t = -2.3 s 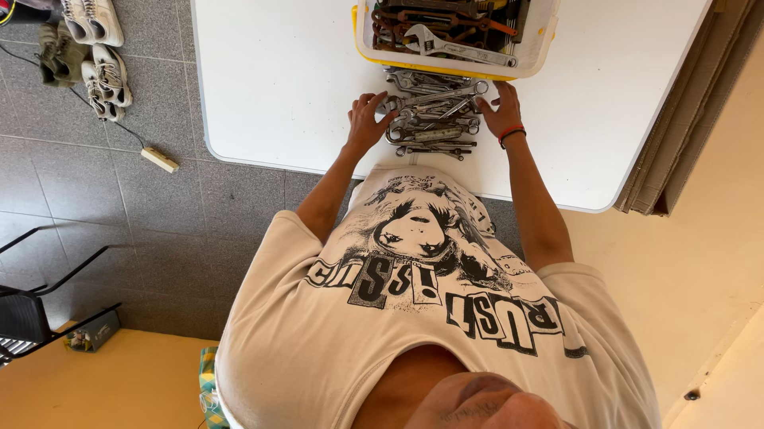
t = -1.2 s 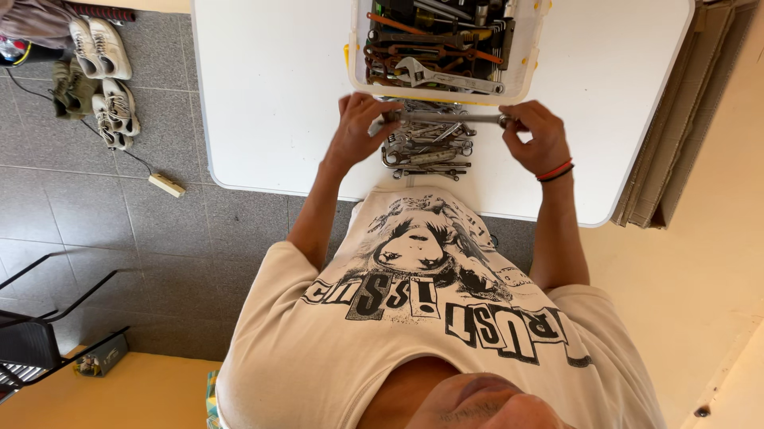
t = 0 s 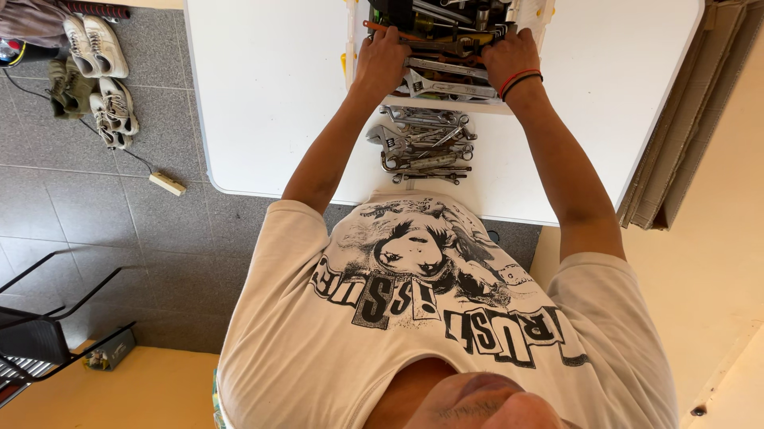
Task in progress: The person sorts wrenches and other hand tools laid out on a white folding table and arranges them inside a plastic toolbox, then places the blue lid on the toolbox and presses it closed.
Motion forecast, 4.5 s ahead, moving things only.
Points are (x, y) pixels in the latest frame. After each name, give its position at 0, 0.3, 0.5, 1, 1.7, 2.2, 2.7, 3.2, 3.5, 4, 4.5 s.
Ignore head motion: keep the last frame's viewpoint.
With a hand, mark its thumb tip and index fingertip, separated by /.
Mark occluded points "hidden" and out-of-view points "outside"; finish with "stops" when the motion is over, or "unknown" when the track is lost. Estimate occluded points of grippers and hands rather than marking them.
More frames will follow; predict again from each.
large silver combination wrench: (442, 67) (445, 82) stops
thick tubular socket wrench: (432, 162) (432, 162) (432, 162) (423, 155) (431, 156) (463, 61) (481, 25) stops
left hand: (404, 72)/(406, 54) (406, 70)/(408, 58) (402, 114)/(404, 112) (406, 161)/(406, 150) (419, 164)/(417, 147) (450, 66)/(452, 46) (461, 33)/(461, 12) (452, 52)/(455, 27) (439, 84)/(442, 69) (407, 134)/(414, 131) (408, 168)/(406, 153)
right hand: (497, 57)/(499, 63) (478, 77)/(483, 73) (472, 126)/(475, 128) (443, 162)/(444, 152) (452, 160)/(448, 148) (465, 105)/(487, 63) (465, 71)/(481, 29) (464, 71)/(469, 35) (471, 87)/(475, 75) (457, 152)/(458, 143) (449, 161)/(445, 150)

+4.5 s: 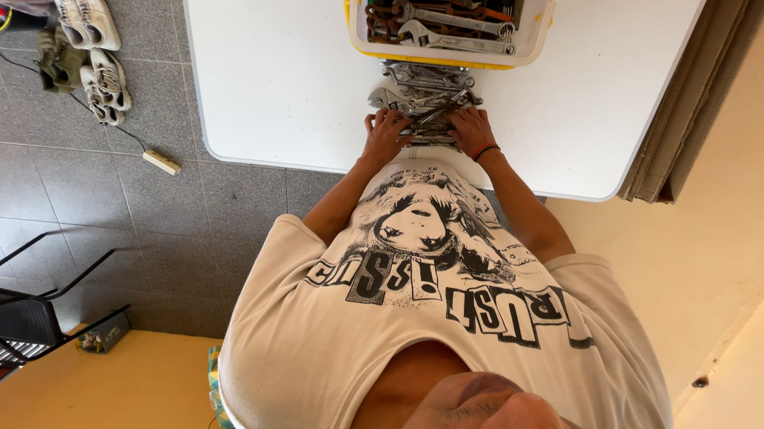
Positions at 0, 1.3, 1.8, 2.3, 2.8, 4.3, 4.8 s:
dark tarnished wrench: (427, 124) (436, 15) (444, 14) (461, 30) stops
L-shaped socket wrench: hidden (421, 149) (421, 149) (421, 149) (426, 139) (427, 131) (445, 16)
left hand: (411, 139)/(410, 122) (412, 25)/(413, 14) (418, 24)/(423, 7) (430, 112)/(429, 105) (403, 125)/(401, 101) (403, 136)/(394, 124) (420, 18)/(408, 10)
right hand: (453, 132)/(450, 120) (473, 34)/(472, 21) (476, 24)/(482, 11) (473, 101)/(473, 96) (455, 132)/(453, 120) (471, 131)/(460, 117) (491, 23)/(484, 11)

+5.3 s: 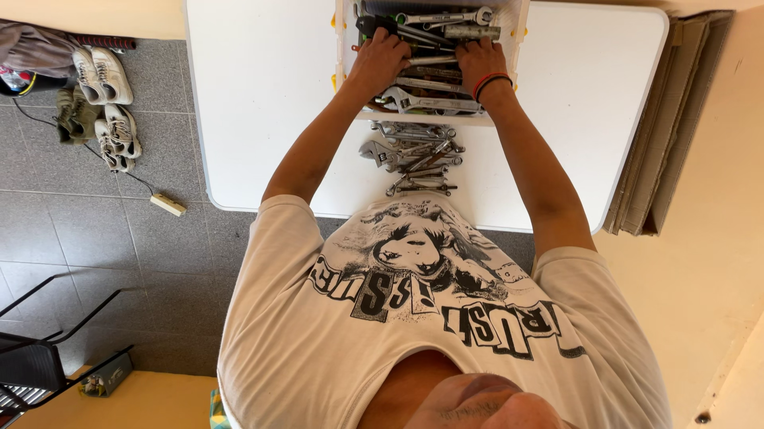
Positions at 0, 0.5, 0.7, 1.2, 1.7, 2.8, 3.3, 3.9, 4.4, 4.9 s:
long silver ring wrench: (432, 151) (432, 151) (432, 151) (422, 140) (423, 139) (431, 108) (434, 40) stops
left hand: (410, 64)/(405, 53) (404, 98)/(406, 94) (388, 122)/(397, 110) (407, 162)/(406, 144) (396, 160)/(400, 145) (386, 111)/(394, 107) (394, 37)/(400, 32) (401, 68)/(404, 57) (403, 123)/(410, 108) (402, 164)/(404, 153)
right hand: (470, 67)/(462, 49) (454, 116)/(450, 111) (443, 134)/(441, 127) (448, 139)/(440, 119) (449, 132)/(444, 125) (477, 108)/(478, 104) (480, 45)/(477, 36) (460, 68)/(465, 49) (441, 139)/(444, 133) (449, 153)/(446, 136)

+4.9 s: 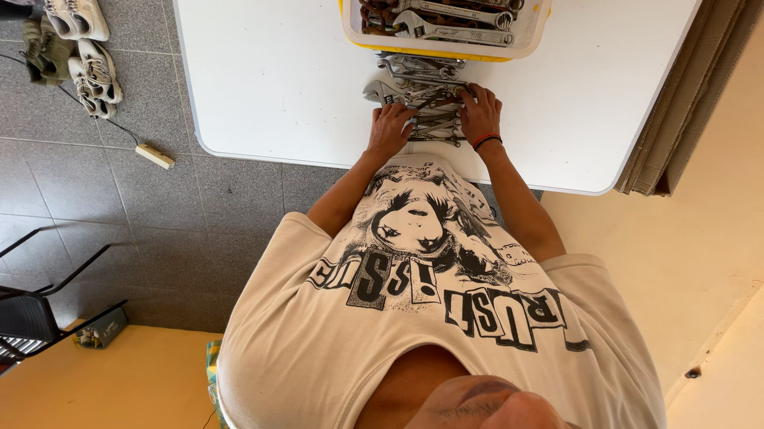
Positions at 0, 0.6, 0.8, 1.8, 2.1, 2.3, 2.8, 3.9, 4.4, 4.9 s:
silver ring wrench: (434, 101) (446, 101) (446, 101) (461, 2) outside hidden hidden hidden hidden hidden
slim silver wrench: hidden hidden hidden hidden hidden hidden (439, 120) (429, 124) (451, 83) outside
left hand: (411, 125)/(414, 112) (423, 110)/(435, 103) (424, 110)/(435, 103) (445, 10)/outside (438, 7)/outside (436, 16)/outside (426, 83)/(433, 78) (412, 128)/(414, 123) (429, 88)/(427, 81) (438, 5)/outside
right hand: (463, 113)/(461, 94) (461, 112)/(460, 97) (458, 113)/(460, 96) (480, 10)/(480, 2) (478, 6)/outside (481, 15)/outside (470, 100)/(471, 96) (450, 124)/(450, 119) (468, 86)/(470, 76) (491, 10)/(488, 0)

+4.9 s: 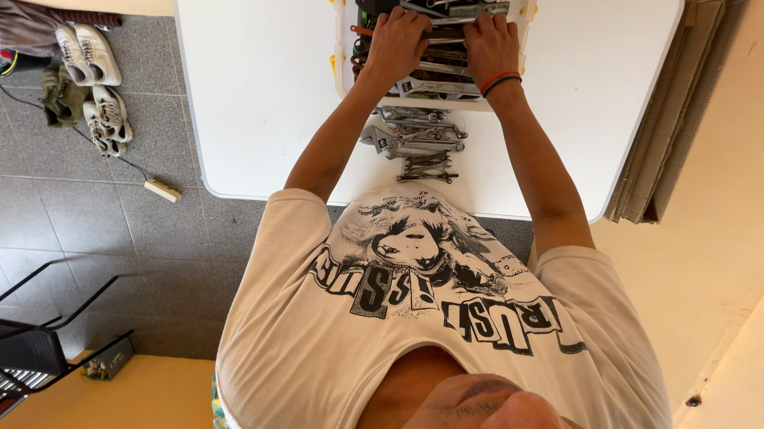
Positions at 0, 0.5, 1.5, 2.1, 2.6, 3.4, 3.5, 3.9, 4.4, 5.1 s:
short metal wrench: (425, 162) (425, 162) (424, 149) (423, 148) (436, 132) (446, 18) (445, 15) hidden hidden hidden
bunch of silver wrenches: hidden hidden hidden hidden hidden (433, 151) (433, 151) (433, 151) (433, 151) (423, 139)
left hand: (424, 39)/(425, 29) (422, 42)/(424, 23) (407, 154)/(412, 142) (411, 153)/(413, 144) (419, 139)/(421, 128) (421, 33)/(430, 21) (420, 34)/(430, 19) (431, 49)/(435, 26) (419, 114)/(420, 108) (400, 154)/(402, 141)
right hand: (472, 42)/(469, 34) (466, 42)/(469, 19) (442, 147)/(440, 137) (437, 151)/(437, 144) (455, 134)/(452, 121) (469, 32)/(461, 21) (472, 31)/(463, 17) (468, 49)/(473, 30) (454, 136)/(452, 130) (447, 154)/(445, 138)

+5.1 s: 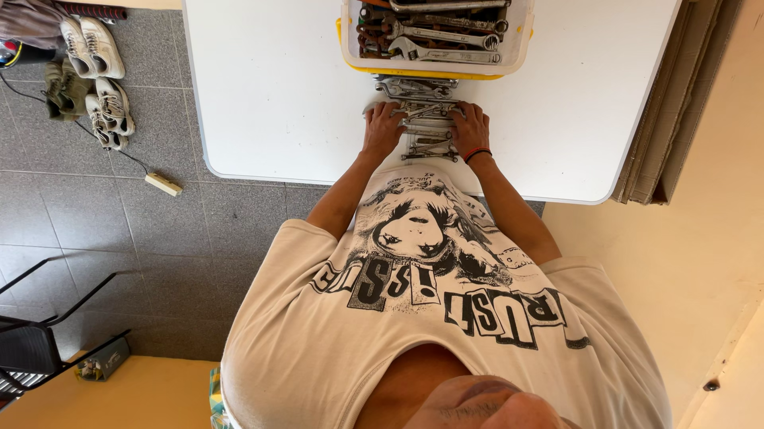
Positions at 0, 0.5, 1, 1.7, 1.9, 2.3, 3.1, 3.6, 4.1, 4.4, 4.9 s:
bunch of silver wrenches: (427, 112) (431, 111) (428, 138) (451, 91) (452, 36) (441, 5) (467, 11) stops
left hand: (404, 129)/(405, 115) (409, 128)/(405, 115) (389, 128)/(399, 121) (392, 89)/(398, 82) (394, 36)/(398, 29) (398, 16)/(403, 7) (405, 49)/(409, 28) (396, 81)/(397, 69) (404, 130)/(406, 97) (403, 143)/(407, 111) (417, 145)/(422, 119)
right hand: (452, 128)/(449, 112) (459, 116)/(456, 104) (463, 134)/(461, 123) (507, 91)/(505, 76) (506, 38)/(500, 17) (488, 10)/outside (471, 49)/(476, 32) (471, 97)/(473, 93) (459, 129)/(462, 120) (464, 139)/(464, 125) (465, 139)/(459, 129)

